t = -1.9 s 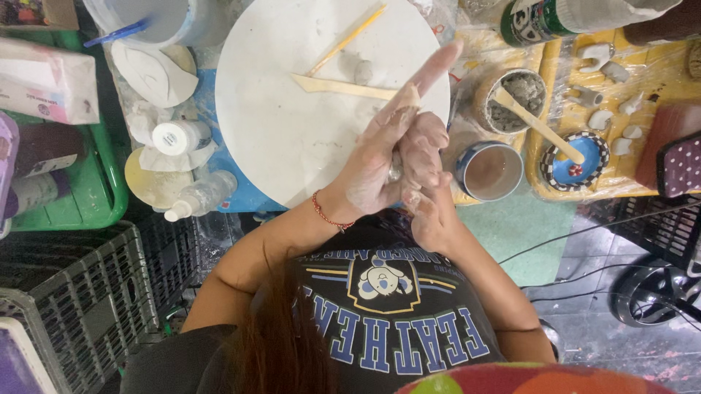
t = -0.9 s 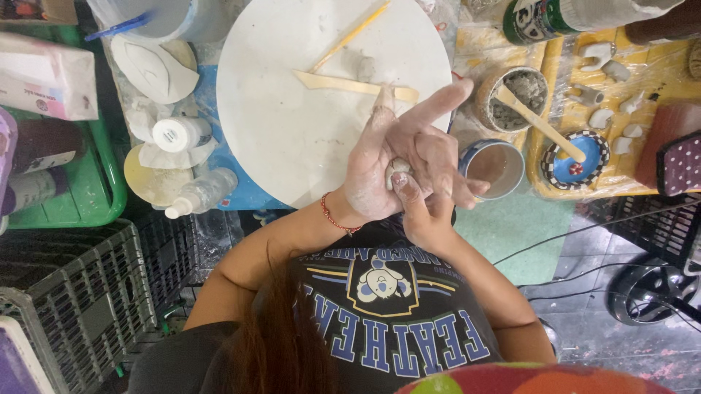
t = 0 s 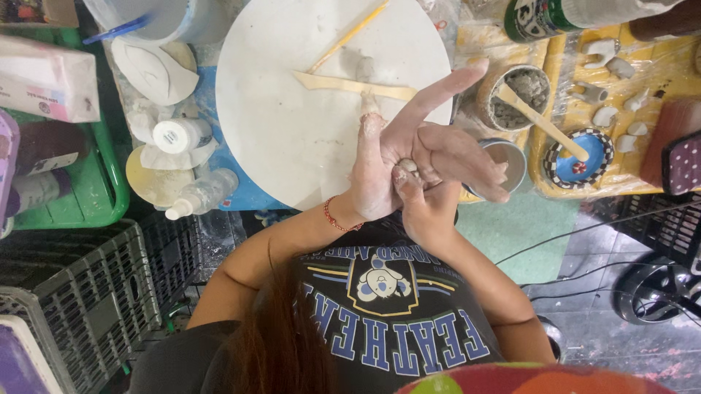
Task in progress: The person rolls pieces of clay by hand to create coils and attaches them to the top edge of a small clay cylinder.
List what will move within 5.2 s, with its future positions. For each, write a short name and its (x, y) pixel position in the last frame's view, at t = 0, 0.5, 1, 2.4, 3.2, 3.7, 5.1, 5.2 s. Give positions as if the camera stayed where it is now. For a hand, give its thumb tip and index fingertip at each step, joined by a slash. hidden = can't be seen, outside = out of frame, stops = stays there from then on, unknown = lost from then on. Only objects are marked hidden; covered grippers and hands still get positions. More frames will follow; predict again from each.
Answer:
small grey clay ball: (405, 171) (401, 174) (380, 205) hidden (388, 154) (370, 158) (385, 161) (383, 162)
left hand: (357, 103)/(468, 69) (358, 96)/(462, 63) (332, 129)/(471, 69) (393, 98)/(455, 58) (317, 60)/(445, 44) (293, 99)/(448, 21) (329, 68)/(439, 33) (310, 71)/(442, 23)
right hand: (403, 173)/(418, 137) (400, 181)/(411, 144) (399, 200)/(376, 134) (387, 177)/(406, 112) (395, 165)/(388, 139) (390, 159)/(363, 105) (382, 177)/(395, 120) (385, 172)/(396, 122)

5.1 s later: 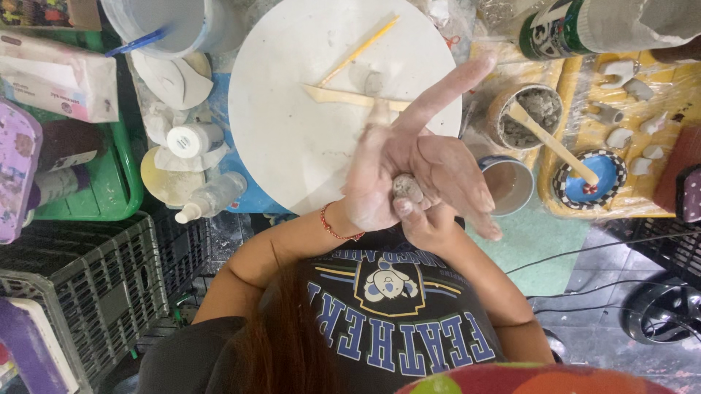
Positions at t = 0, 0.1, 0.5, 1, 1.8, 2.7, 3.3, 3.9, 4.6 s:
small grey clay ball: (406, 187) (405, 187) (406, 189) (413, 186) (415, 185) (429, 189) hidden hidden hidden
left hand: (365, 114)/(465, 76) (349, 118)/(470, 69) (320, 101)/(463, 53) (293, 129)/(446, 45) (399, 109)/(437, 49) (378, 136)/(460, 59) (335, 87)/(405, 19) (321, 127)/(397, 20) (324, 133)/outside
right hand: (400, 197)/(414, 143) (402, 192)/(415, 144) (410, 197)/(406, 162) (411, 191)/(409, 175) (397, 203)/(411, 143) (497, 193)/(570, 101) (304, 202)/(301, 108) (362, 170)/(403, 54) (425, 145)/(530, 36)

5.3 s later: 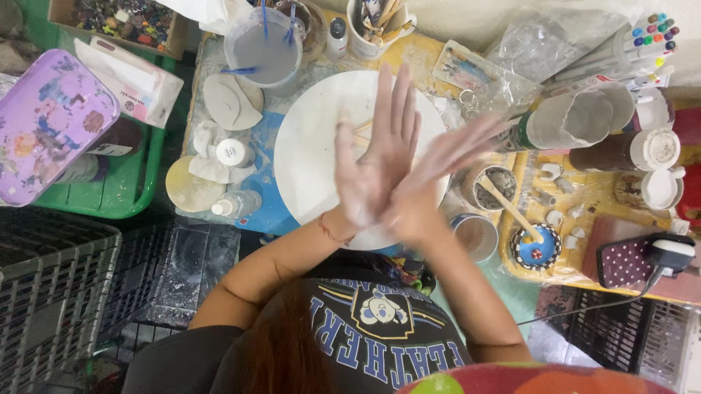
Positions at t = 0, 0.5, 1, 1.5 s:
left hand: (344, 139)/(389, 74) (339, 135)/(388, 82) (379, 145)/(429, 115) (363, 155)/(420, 122)
right hand: (393, 204)/(456, 138) (380, 219)/(418, 139) (420, 225)/(409, 153) (355, 222)/(382, 137)

